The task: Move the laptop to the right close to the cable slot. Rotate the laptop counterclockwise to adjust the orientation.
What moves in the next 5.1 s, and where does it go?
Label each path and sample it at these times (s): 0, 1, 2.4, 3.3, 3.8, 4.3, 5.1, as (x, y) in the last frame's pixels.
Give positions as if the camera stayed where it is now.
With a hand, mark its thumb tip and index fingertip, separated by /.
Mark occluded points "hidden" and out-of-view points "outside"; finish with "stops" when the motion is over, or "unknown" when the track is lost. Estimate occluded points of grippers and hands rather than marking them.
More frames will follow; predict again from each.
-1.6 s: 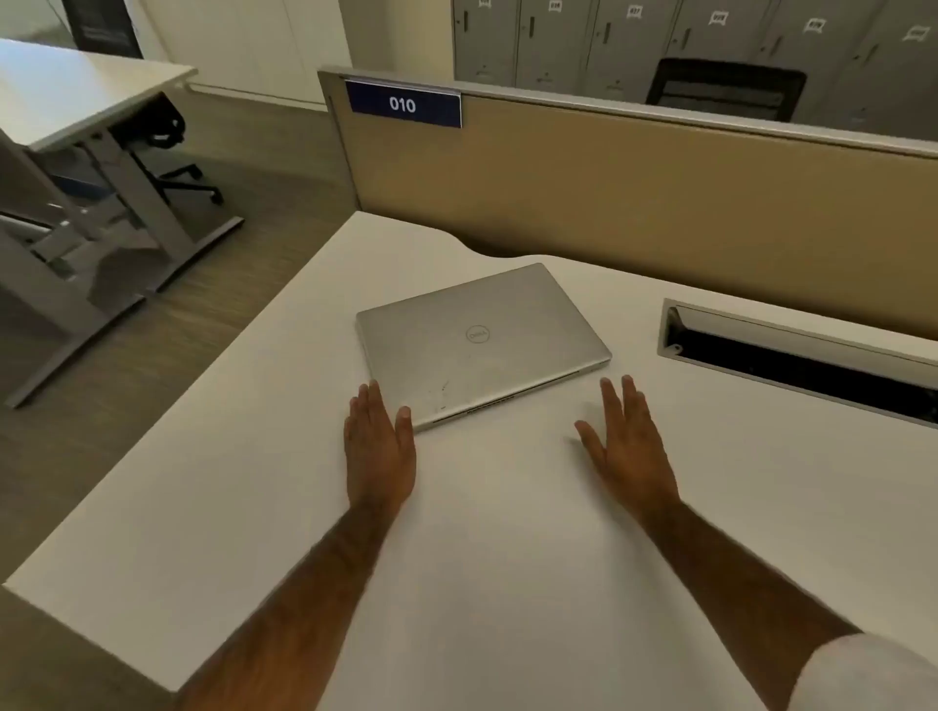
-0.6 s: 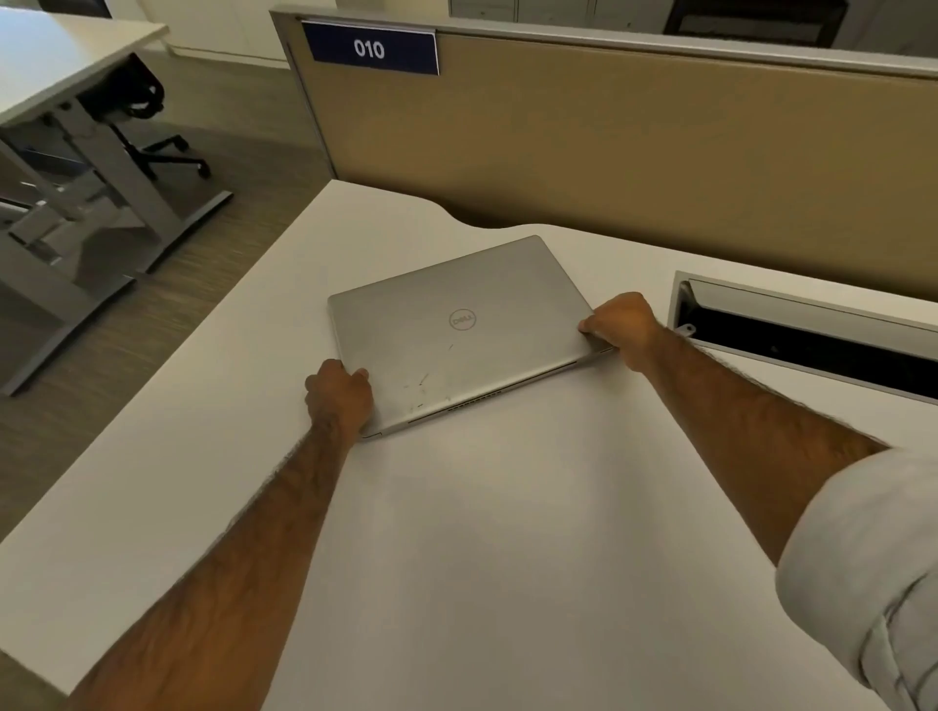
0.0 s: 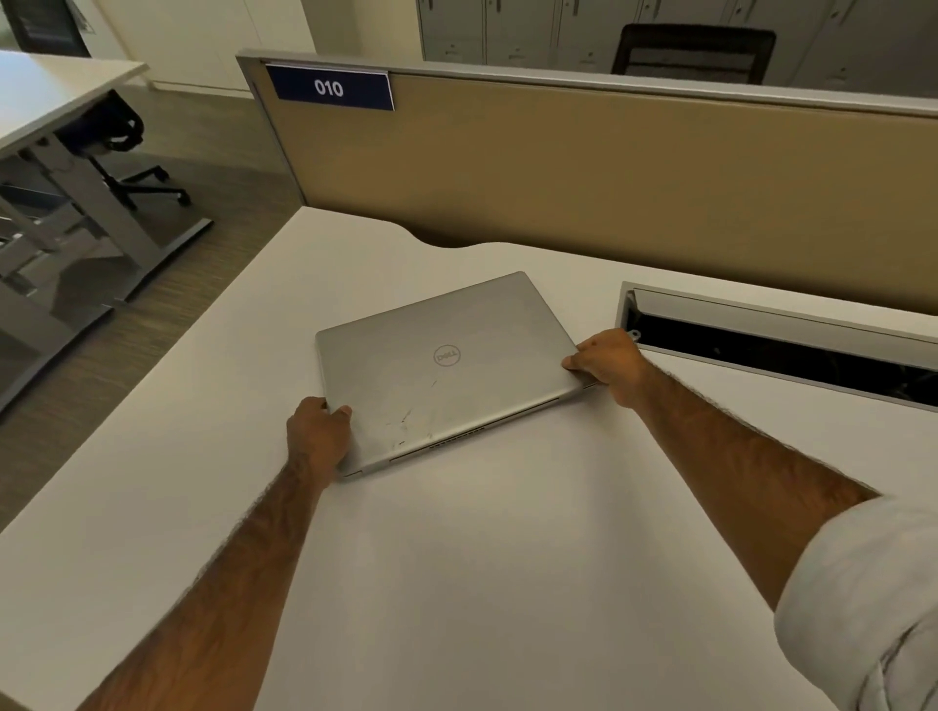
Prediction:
silver Dell laptop: (447, 358) (560, 442) (633, 492) (640, 502) (704, 526) (753, 550) (750, 551)
left hand: (345, 406)/(330, 407) (447, 511)/(425, 502) (483, 523)/(434, 486) (533, 459)/(520, 431) (575, 507)/(556, 486) (621, 565)/(594, 544) (610, 532)/(621, 533)
right hand: (562, 364)/(577, 368) (692, 446)/(694, 437) (779, 520)/(791, 505) (708, 571)/(727, 581) (855, 545)/(804, 557) (900, 522)/(845, 547) (825, 562)/(834, 578)

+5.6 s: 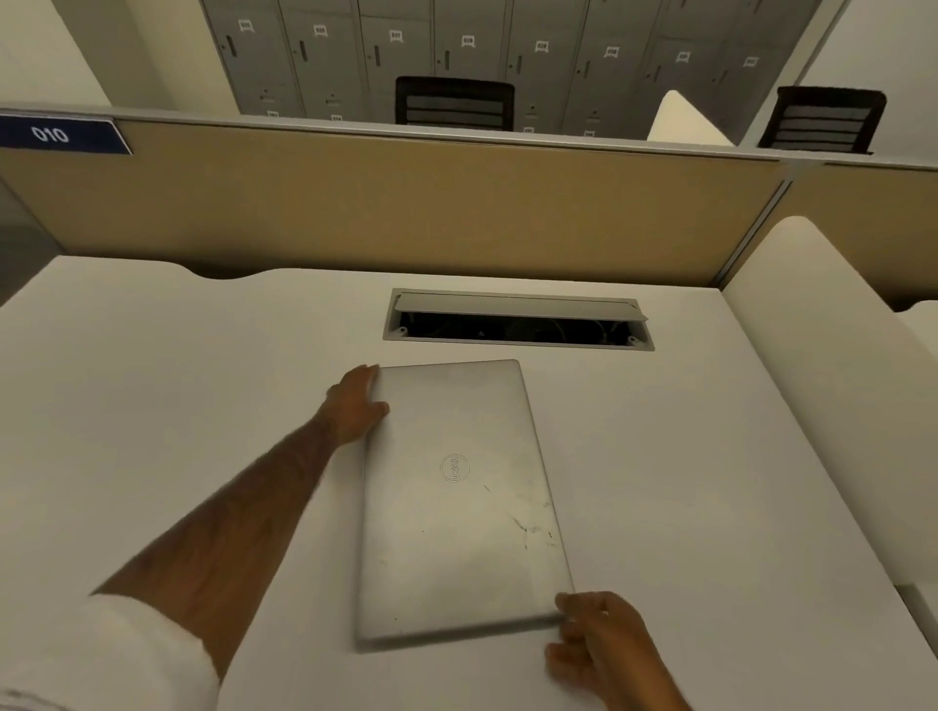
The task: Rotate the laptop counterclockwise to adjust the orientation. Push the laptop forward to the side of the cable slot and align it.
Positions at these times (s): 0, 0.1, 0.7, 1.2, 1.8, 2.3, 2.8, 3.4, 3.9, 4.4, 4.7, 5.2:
silver Dell laptop: (456, 472) (456, 472) (448, 470) (447, 467) (457, 460) (464, 460) (476, 457) stops
left hand: (386, 407)/(370, 370) (395, 400)/(382, 363) (387, 387)/(377, 367) (324, 423)/(332, 434) (335, 440)/(341, 447) (342, 452)/(349, 439) (343, 480)/(344, 460) (348, 486)/(349, 467) (360, 484)/(346, 473) (369, 487)/(338, 462) (373, 491)/(339, 453) (373, 497)/(342, 456)
right hand: (552, 619)/(563, 629) (546, 603)/(549, 614) (555, 555)/(556, 560) (573, 483)/(572, 481) (574, 504)/(578, 513) (571, 490)/(574, 507) (581, 450)/(589, 473) (582, 441)/(591, 465) (579, 446)/(593, 446) (565, 484)/(597, 462) (554, 488)/(586, 474) (543, 487)/(589, 457)

